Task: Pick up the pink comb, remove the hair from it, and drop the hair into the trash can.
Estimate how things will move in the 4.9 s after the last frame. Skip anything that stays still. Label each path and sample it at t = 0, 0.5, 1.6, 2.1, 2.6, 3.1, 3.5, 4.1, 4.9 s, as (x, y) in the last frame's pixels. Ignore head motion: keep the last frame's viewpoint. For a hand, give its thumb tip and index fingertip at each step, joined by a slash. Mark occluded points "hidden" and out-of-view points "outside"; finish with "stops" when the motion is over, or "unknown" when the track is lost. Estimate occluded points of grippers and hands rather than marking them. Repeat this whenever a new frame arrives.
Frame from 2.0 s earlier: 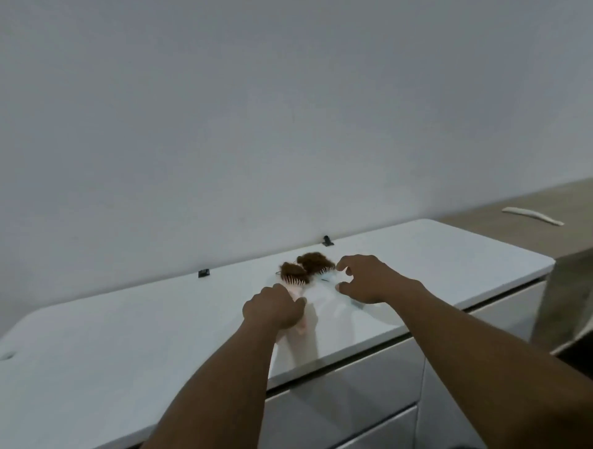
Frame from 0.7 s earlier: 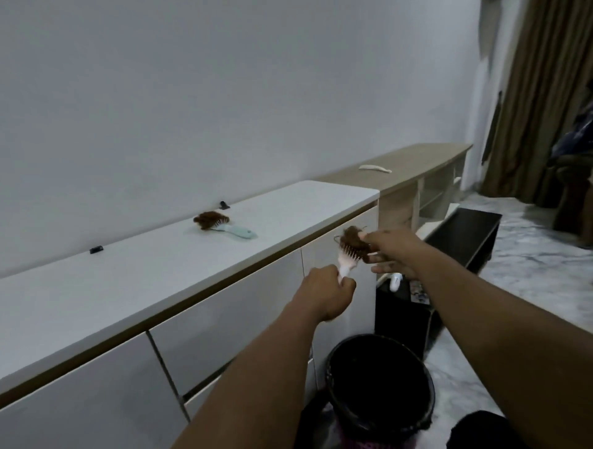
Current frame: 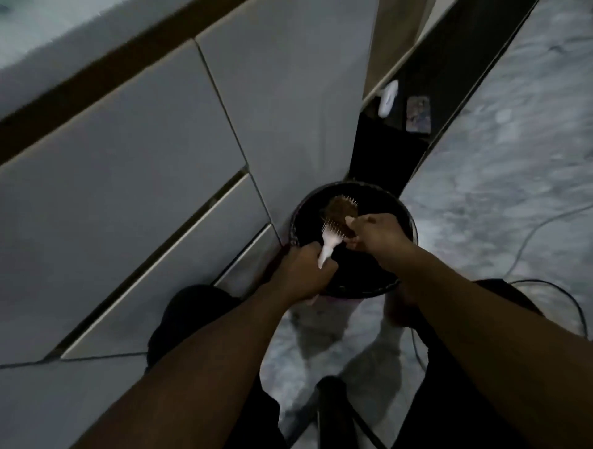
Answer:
pink comb: (328, 247) (329, 244) (332, 219) (327, 221) (334, 224) (325, 221) (328, 219) (324, 223) (329, 224)
brown hair clump: (340, 213) (344, 220) (350, 194) (347, 199) (353, 197) (349, 200) (342, 202) (356, 210) hidden
left hand: (333, 259)/(319, 268) (330, 251)/(320, 256) (335, 230)/(326, 226) (330, 229)/(321, 227) (336, 232)/(328, 229) (328, 228)/(319, 228) (333, 227)/(325, 228) stops
right hand: (347, 220)/(348, 230) (353, 227)/(351, 234) (333, 196)/(348, 189) (345, 202)/(345, 201) (339, 199)/(344, 199) (345, 202)/(342, 199) (333, 215)/(338, 202) (358, 223)/(355, 217) (349, 227)/(351, 214)

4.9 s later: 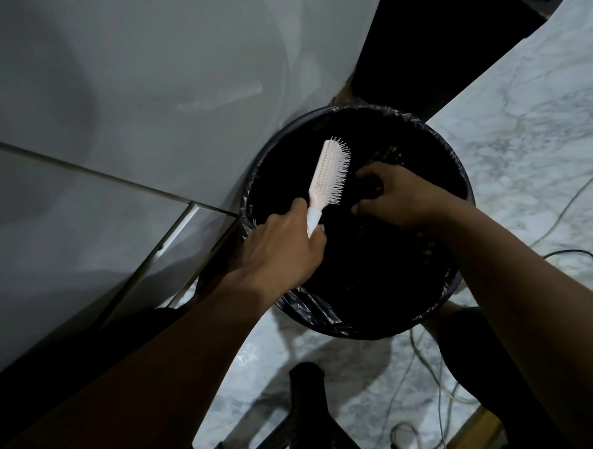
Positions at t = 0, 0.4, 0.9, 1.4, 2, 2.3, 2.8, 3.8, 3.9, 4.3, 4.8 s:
pink comb: (317, 205) (326, 202) (311, 199) (317, 197) (327, 200) (321, 199) (307, 193) (314, 199) (313, 199) (322, 203) (325, 204)
left hand: (325, 223)/(306, 222) (332, 220)/(313, 223) (318, 216)/(299, 217) (325, 215)/(305, 218) (334, 219)/(316, 223) (329, 219)/(310, 221) (317, 212)/(298, 213) (323, 216)/(306, 220) (322, 215)/(305, 219) (329, 222)/(310, 224) (332, 223)/(314, 225)
right hand: (354, 207)/(356, 175) (349, 161)/(345, 189) (362, 165)/(373, 186) (353, 168)/(354, 170) (354, 142)/(351, 168) (353, 159)/(363, 178) (376, 183)/(380, 197) (368, 145)/(366, 164) (379, 148)/(373, 164) (347, 150)/(346, 163) (364, 150)/(364, 166)

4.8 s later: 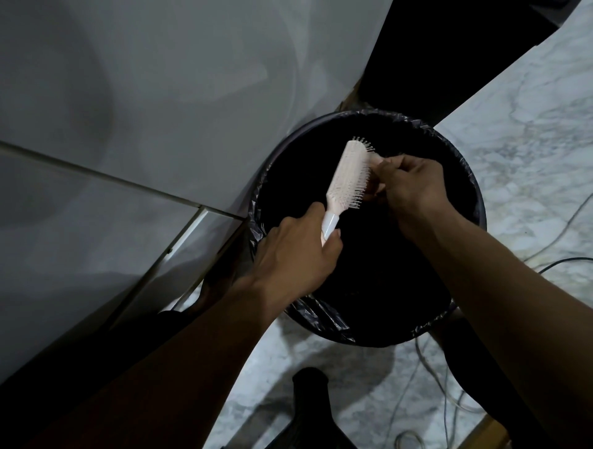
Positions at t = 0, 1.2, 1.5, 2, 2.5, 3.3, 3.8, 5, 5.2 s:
left hand: (340, 229)/(322, 230) (344, 229)/(323, 236) (341, 228)/(323, 235) (339, 228)/(322, 234) (331, 221)/(313, 235) (335, 223)/(318, 233) (330, 220)/(315, 232) (341, 219)/(324, 231) (337, 218)/(319, 231)
right hand: (373, 155)/(373, 172) (362, 147)/(352, 163) (369, 149)/(358, 173) (372, 153)/(373, 176) (404, 147)/(387, 165) (348, 173)/(355, 184) (394, 146)/(383, 170) (385, 138)/(365, 164) (339, 158)/(344, 169)

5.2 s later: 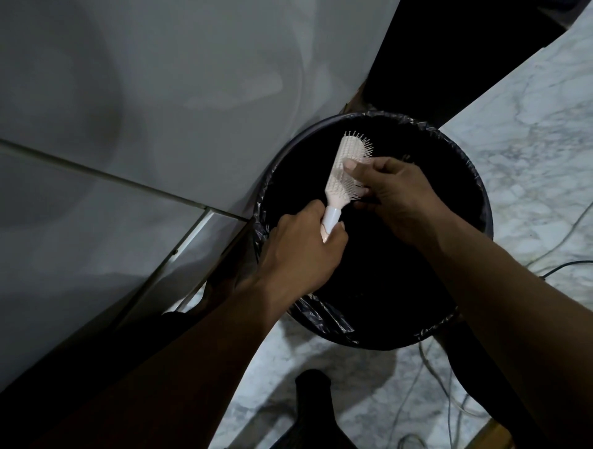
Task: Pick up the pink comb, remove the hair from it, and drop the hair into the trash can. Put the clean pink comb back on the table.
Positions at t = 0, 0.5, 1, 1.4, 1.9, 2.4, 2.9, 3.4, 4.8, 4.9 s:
pink comb: (335, 204) (333, 205) (325, 207) (321, 211) (398, 155) hidden hidden hidden hidden hidden
left hand: (343, 220)/(325, 233) (341, 221)/(323, 232) (333, 220)/(318, 234) (331, 224)/(314, 236) (432, 197)/(355, 262) unknown
right hand: (344, 159)/(349, 171) (354, 168)/(360, 188) (400, 150)/(397, 175) (383, 164)/(380, 170) unknown

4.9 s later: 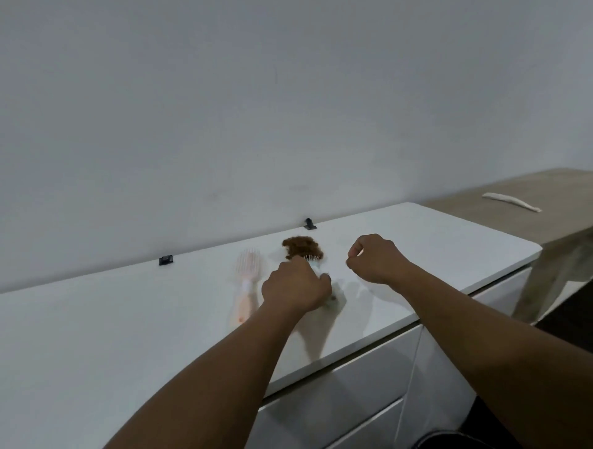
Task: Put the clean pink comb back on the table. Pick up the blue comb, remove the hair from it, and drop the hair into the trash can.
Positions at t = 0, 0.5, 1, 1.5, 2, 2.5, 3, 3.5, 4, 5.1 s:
light blue comb: (315, 270) (308, 264) (389, 250) (547, 332) outside outside outside outside outside outside
brown hair clump: (302, 247) (305, 242) (394, 206) (559, 275) (541, 426) outside outside outside outside outside
left hand: (324, 271)/(302, 269) (323, 274)/(312, 278) (401, 267)/(376, 260) (556, 366)/(526, 334) outside outside outside outside outside outside
right hand: (354, 258)/(353, 257) (372, 264)/(369, 266) (434, 247)/(438, 248) (566, 275)/(564, 281) (538, 423)/(557, 426) outside outside outside outside outside

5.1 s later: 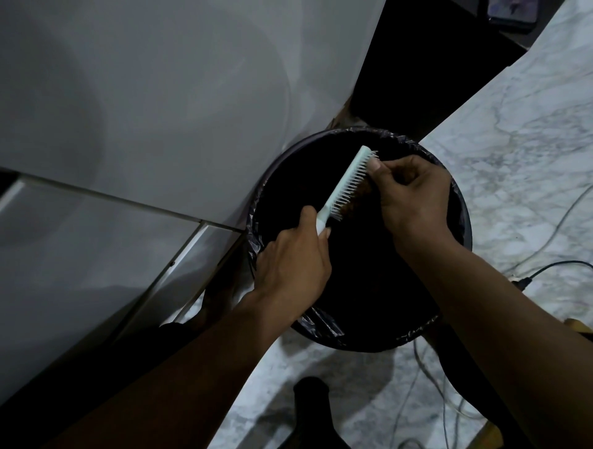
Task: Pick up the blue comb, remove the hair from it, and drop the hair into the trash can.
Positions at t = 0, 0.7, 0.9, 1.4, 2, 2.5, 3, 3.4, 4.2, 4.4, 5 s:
light blue comb: (323, 216) (310, 212) (313, 215) (300, 211) (307, 211) (321, 213) (316, 212) (325, 222) (322, 220) (330, 228) (324, 220)
brown hair clump: (363, 190) (360, 172) (363, 176) (384, 173) hidden hidden hidden hidden hidden hidden hidden
left hand: (330, 226)/(315, 223) (314, 221)/(303, 219) (321, 221)/(308, 226) (311, 214)/(300, 226) (320, 213)/(306, 225) (332, 217)/(316, 228) (327, 212)/(316, 233) (337, 223)/(328, 242) (338, 219)/(330, 238) (345, 227)/(340, 246) (335, 221)/(329, 243)
right hand: (370, 158)/(372, 169) (323, 196)/(349, 160) (341, 189)/(347, 177) (389, 177)/(376, 170) (353, 204)/(366, 189) (363, 167)/(352, 182) (386, 158)/(373, 174) (338, 170)/(357, 194) (362, 154)/(370, 175) (340, 173)/(361, 159) (341, 180)/(354, 153)

